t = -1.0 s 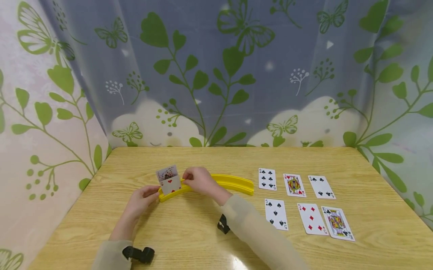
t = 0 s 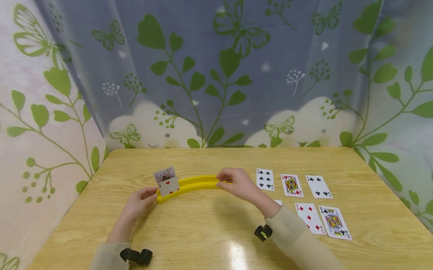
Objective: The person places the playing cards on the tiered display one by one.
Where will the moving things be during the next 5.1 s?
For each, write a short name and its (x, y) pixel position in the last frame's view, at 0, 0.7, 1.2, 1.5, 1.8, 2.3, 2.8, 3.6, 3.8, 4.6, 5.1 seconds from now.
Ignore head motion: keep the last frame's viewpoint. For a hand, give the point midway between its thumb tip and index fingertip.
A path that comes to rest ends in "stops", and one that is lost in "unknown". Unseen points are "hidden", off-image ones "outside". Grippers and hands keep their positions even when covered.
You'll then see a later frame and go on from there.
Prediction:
right hand: (216, 180) (249, 179) (274, 181) (284, 184) (290, 186) (303, 189) (310, 191) (313, 179) stops

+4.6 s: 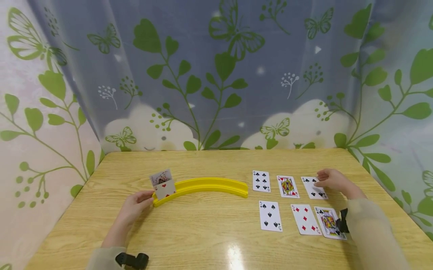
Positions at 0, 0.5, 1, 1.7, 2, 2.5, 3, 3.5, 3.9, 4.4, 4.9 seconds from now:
right hand: (310, 177) (310, 179) (309, 180) (309, 182) (309, 182) (308, 183) (309, 183) (311, 182) (313, 177) (318, 174) (320, 172)

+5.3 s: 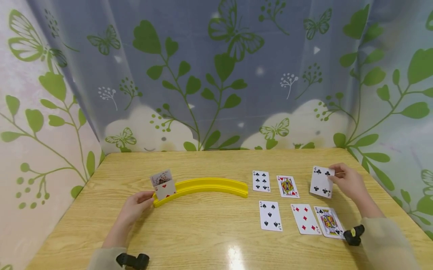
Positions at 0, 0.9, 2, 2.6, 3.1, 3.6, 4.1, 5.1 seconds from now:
four of clubs card: (322, 181) (294, 177) (244, 173) (227, 172) (213, 169) (200, 170) (191, 172) (189, 175)
right hand: (324, 170) (297, 167) (249, 163) (233, 162) (220, 161) (208, 163) (200, 167) (198, 170)

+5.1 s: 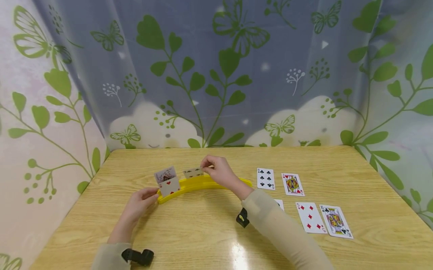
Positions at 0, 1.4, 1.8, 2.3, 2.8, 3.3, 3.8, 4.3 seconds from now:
right hand: (202, 167) (200, 160) (199, 160) (199, 161) (200, 161) (205, 162) (223, 167) (251, 175)

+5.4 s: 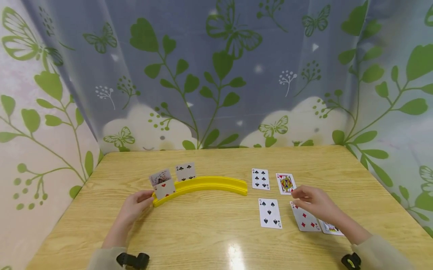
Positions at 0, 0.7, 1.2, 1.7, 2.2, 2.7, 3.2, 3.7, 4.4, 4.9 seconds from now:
king of clubs card: (331, 226) (331, 226) (331, 226) (331, 226) (331, 226) (329, 219) (330, 222) (330, 223) (332, 218) (330, 216)
right hand: (288, 196) (309, 199) (318, 200) (321, 204) (321, 207) (322, 211) (322, 213) (323, 212) (326, 205) (326, 199)

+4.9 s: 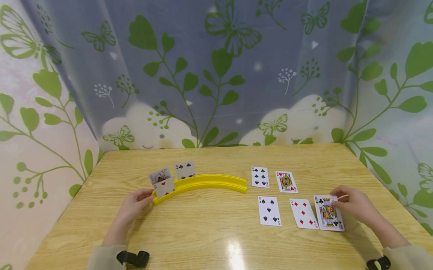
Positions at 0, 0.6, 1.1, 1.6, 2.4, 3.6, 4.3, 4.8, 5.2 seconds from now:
king of clubs card: (329, 213) (329, 212) (318, 207) (303, 200) (277, 186) (246, 181) (231, 179) (214, 178) (198, 178)
right hand: (325, 197) (326, 195) (317, 190) (303, 184) (282, 177) (251, 172) (236, 170) (219, 169) (206, 170)

